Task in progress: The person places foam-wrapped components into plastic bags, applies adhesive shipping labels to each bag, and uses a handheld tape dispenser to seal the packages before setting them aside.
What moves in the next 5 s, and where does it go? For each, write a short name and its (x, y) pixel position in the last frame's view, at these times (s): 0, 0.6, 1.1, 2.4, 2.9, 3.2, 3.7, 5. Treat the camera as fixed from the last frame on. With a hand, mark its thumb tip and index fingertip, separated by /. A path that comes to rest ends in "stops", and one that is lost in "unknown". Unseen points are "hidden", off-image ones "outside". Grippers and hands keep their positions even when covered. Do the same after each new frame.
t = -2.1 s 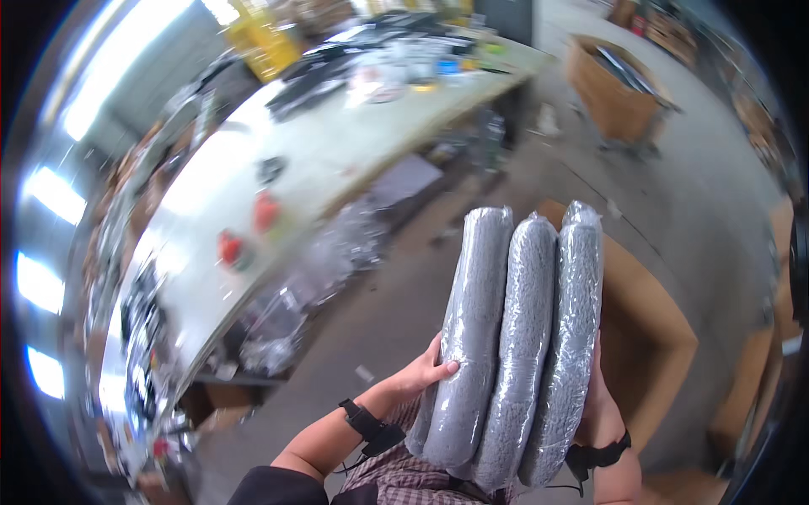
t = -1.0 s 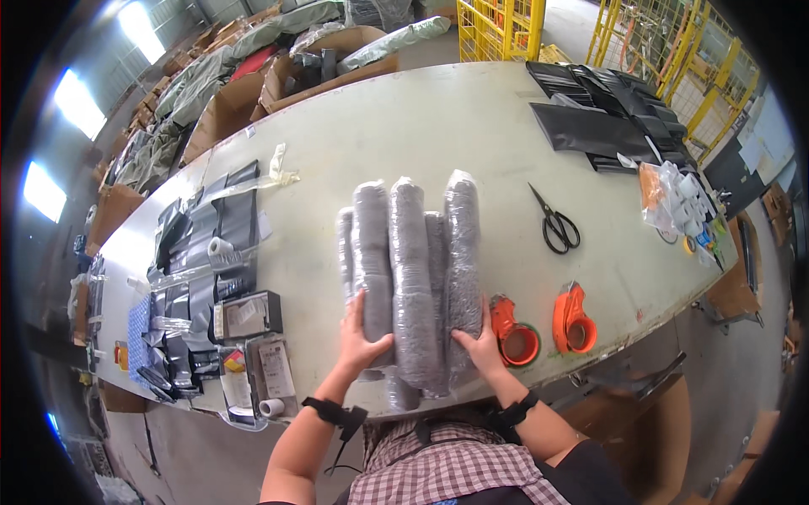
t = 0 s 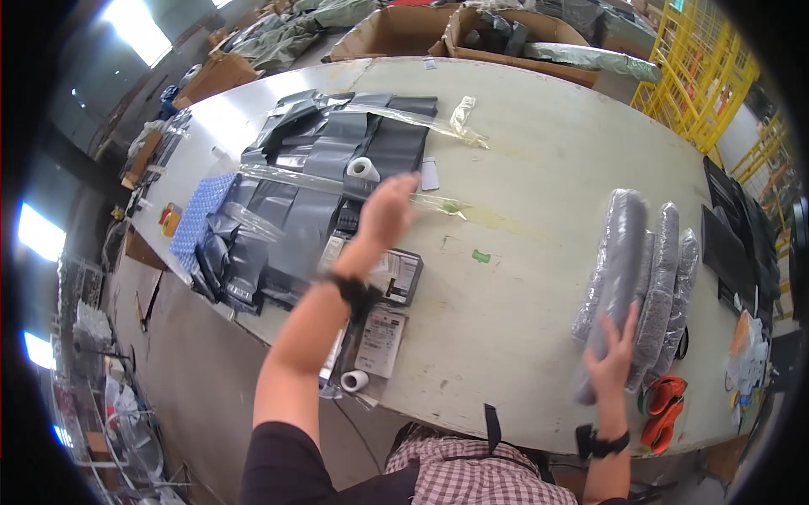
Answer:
wrapped grey foam roll: (616, 290) (569, 331) (567, 333) (526, 363) (498, 346) hidden hidden hidden
dark grey plastic mailer bag: hidden (387, 214) (411, 265) (524, 232) (512, 229) (505, 342) (521, 297) (521, 297)
left hand: (406, 198)/(418, 174) (373, 203)/(378, 196) (414, 267)/(412, 252) (499, 288)/(492, 259) (485, 280)/(484, 283) (449, 425)/(454, 424) (451, 374)/(446, 368) (373, 243)/(365, 242)
right hand: (598, 346)/(602, 312) (547, 385)/(553, 359) (547, 381)/(583, 340) (506, 409)/(532, 363) (526, 279)/(530, 285) (509, 444)/(511, 441) (513, 400)/(517, 383) (488, 419)/(477, 411)

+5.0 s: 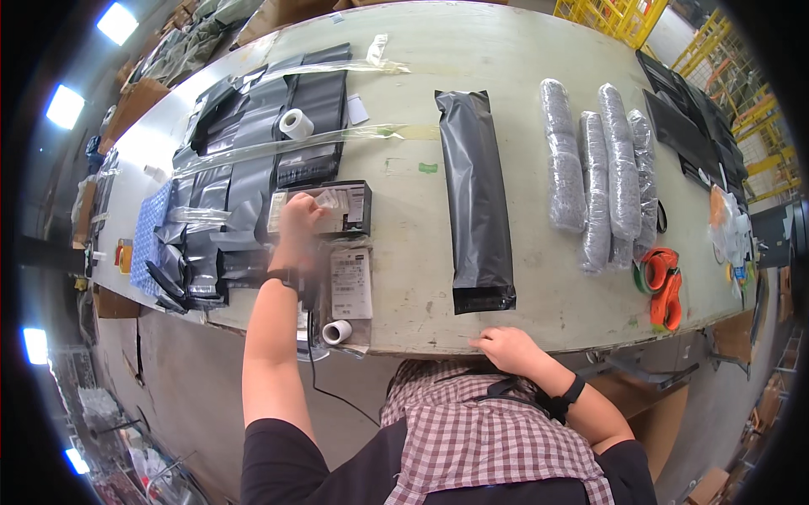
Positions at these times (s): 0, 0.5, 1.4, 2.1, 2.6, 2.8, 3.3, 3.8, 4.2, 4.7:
dark grey plastic mailer bag: (477, 202) (477, 202) (491, 195) (488, 213) (483, 211) (494, 216) (492, 217) (559, 205) (467, 178) (483, 218)
small clear packet: (324, 202) (486, 308) hidden hidden hidden hidden hidden hidden hidden hidden
left hand: (321, 208)/(314, 209) (469, 314)/(469, 302) (487, 281)/(485, 282) (460, 299)/(475, 279) (494, 311)/(494, 307) (393, 387)/(394, 383) (466, 296)/(470, 294) (479, 213)/(476, 214) (443, 243)/(436, 247) (423, 269)/(414, 249)
right hand: (487, 346)/(474, 342) (489, 315)/(476, 327) (488, 265)/(484, 276) (499, 288)/(497, 290) (495, 288)/(492, 301) (520, 279)/(514, 297) (514, 296)/(512, 293) (574, 223)/(579, 231) (488, 240)/(499, 248) (503, 290)/(505, 256)

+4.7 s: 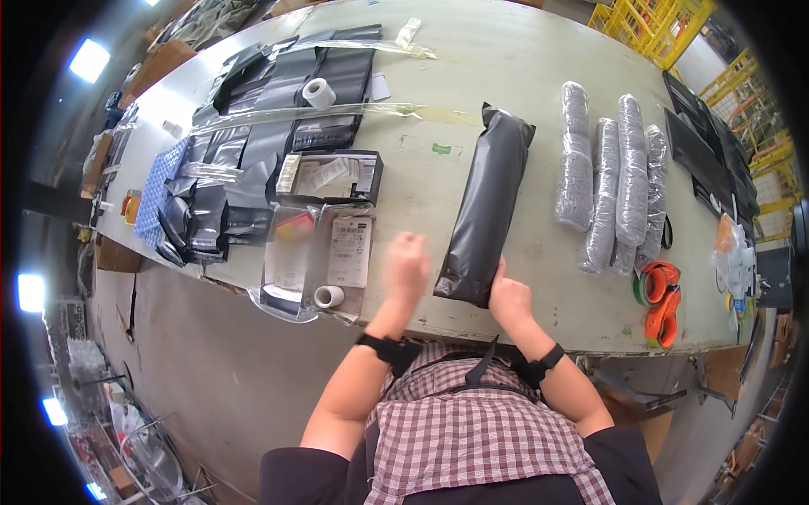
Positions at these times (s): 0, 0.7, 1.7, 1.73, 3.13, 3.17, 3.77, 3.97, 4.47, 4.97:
dark grey plastic mailer bag: (487, 206) (495, 203) (495, 203) (495, 203) (495, 203) (495, 203) (497, 205) (488, 229) (469, 269) (476, 284)
white shipping label: (349, 250) (376, 246) (483, 245) (484, 245) (530, 229) (547, 210) (482, 215) (465, 244) (450, 291) (468, 299)
white label backing paper: hidden hidden hidden hidden (372, 366) (356, 384) hidden hidden hidden hidden
orange tape dispenser with green tape: (656, 283) (656, 283) (656, 283) (656, 283) (656, 283) (656, 283) (656, 283) (656, 283) (616, 309) (512, 378)
left hand: (424, 252)/(417, 232) (404, 243)/(394, 247) (463, 292)/(464, 294) (463, 292)/(464, 294) (359, 367)/(357, 366) (342, 386)/(342, 384) (493, 235)/(498, 200) (473, 266)/(487, 229) (454, 310)/(468, 274) (477, 379)/(481, 366)
right hand: (500, 285)/(506, 252) (482, 281)/(473, 265) (496, 218)/(495, 218) (497, 217)/(495, 217) (545, 229)/(535, 228) (552, 221)/(541, 217) (508, 273)/(489, 250) (628, 271)/(623, 266) (595, 317)/(609, 328) (518, 408)/(528, 386)

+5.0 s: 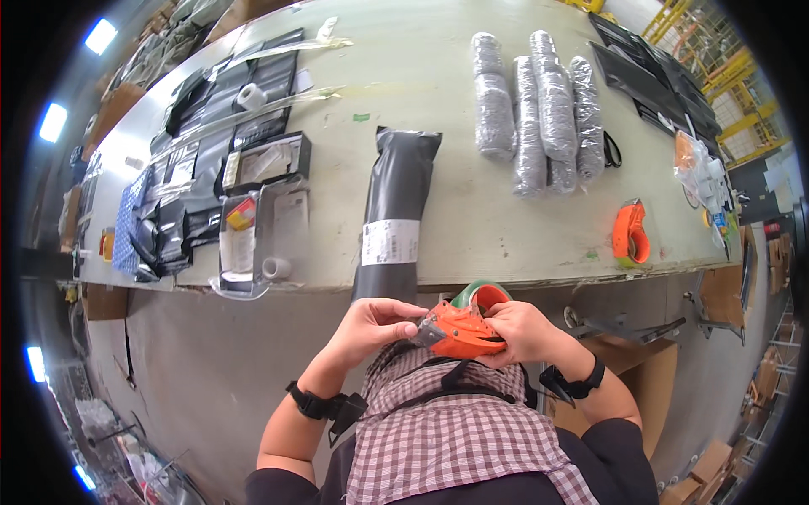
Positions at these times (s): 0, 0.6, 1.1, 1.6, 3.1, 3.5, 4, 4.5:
wrapped grey foam roll: (493, 96) (493, 96) (493, 96) (493, 96) (493, 96) (481, 163) (483, 178) (484, 175)
dark grey plastic mailer bag: (393, 225) (413, 235) (367, 214) (391, 217) hidden hidden hidden hidden
white shipping label: (389, 241) (415, 251) hidden hidden hidden hidden hidden hidden
orange tape dispenser with green tape: (464, 323) (444, 323) (381, 318) (434, 321) hidden (592, 231) stops
left hand: (415, 320)/(422, 311) (374, 313)/(362, 299) (329, 295)/(366, 298) (359, 294)/(372, 298) (362, 217)/(369, 223) (252, 137)/(254, 130) (265, 127)/(265, 127) (275, 153)/(272, 151)
right hand: (479, 355)/(484, 330) (442, 330)/(466, 321) (388, 318)/(411, 314) (436, 316)/(455, 318) (458, 44)/(469, 27) (487, 215)/(480, 184) (486, 233)/(478, 205) (485, 235)/(490, 188)

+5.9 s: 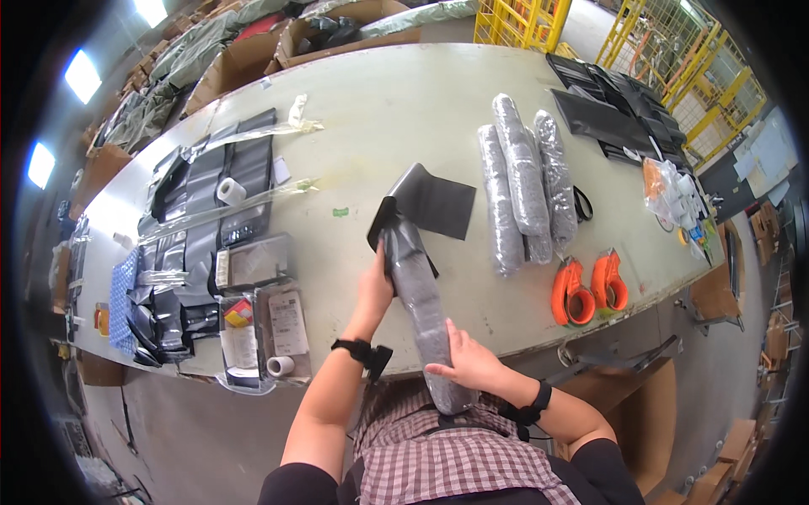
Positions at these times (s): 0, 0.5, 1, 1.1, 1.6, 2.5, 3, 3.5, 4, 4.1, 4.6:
wrapped grey foam roll: (426, 316) (443, 374) hidden hidden hidden hidden hidden hidden hidden hidden hidden
dark grey plastic mailer bag: (415, 210) (406, 289) (388, 255) (387, 252) (386, 253) (377, 249) (372, 248) (374, 254) (368, 313) (380, 319) (375, 262)
small clear packet: hidden hidden hidden hidden (261, 256) (421, 354) hidden hidden hidden hidden hidden
left hand: (386, 270)/(379, 237) (408, 367)/(410, 360) (407, 352)/(399, 351) (384, 335)/(378, 333) (259, 267)/(254, 260) (402, 354)/(405, 341) (383, 332)/(375, 316) (421, 339)/(421, 332) (359, 412)/(357, 409) (359, 409)/(358, 406) (408, 365)/(406, 361)
right hand: (434, 354)/(452, 317) (458, 357)/(462, 353) (424, 335)/(420, 323) (421, 342)/(422, 323) (409, 353)/(409, 331) (430, 354)/(430, 367) (409, 341)/(408, 345) (426, 324)/(420, 336) (429, 333)/(429, 342) (404, 351)/(409, 354) (404, 323)/(412, 314)

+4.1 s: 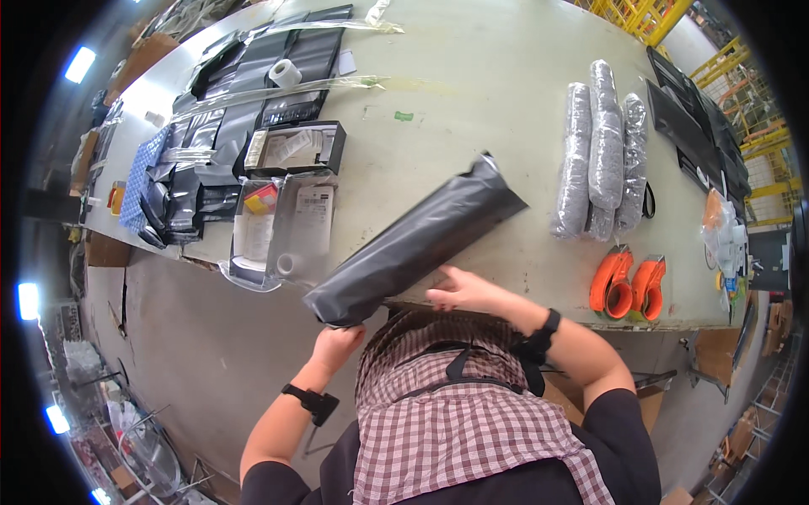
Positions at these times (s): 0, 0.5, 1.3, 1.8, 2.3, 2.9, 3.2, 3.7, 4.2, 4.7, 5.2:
dark grey plastic mailer bag: (415, 242) (425, 177) (424, 174) (448, 137) (433, 140) (425, 156) stops
white shipping label: (313, 220) (313, 220) (313, 220) (313, 220) (313, 220) (313, 220) (317, 216) (409, 206) (424, 212) (409, 238) (402, 234)
left hand: (362, 331)/(362, 328) (429, 299)/(428, 294) (395, 261)/(413, 258) (416, 180)/(416, 184) (414, 211)/(408, 221) (343, 214)/(329, 199) (325, 213)/(320, 215) (412, 246)/(414, 235) (408, 268)/(411, 267) (410, 273)/(411, 273) (410, 276)/(407, 279)
right hand: (432, 282)/(433, 288) (439, 253)/(448, 247) (452, 271)/(440, 269) (508, 191)/(512, 196) (468, 213)/(481, 208) (470, 263)/(475, 240) (465, 260)/(461, 244) (441, 210)/(427, 208) (456, 197)/(454, 190) (444, 204)/(445, 196) (420, 275)/(420, 266)

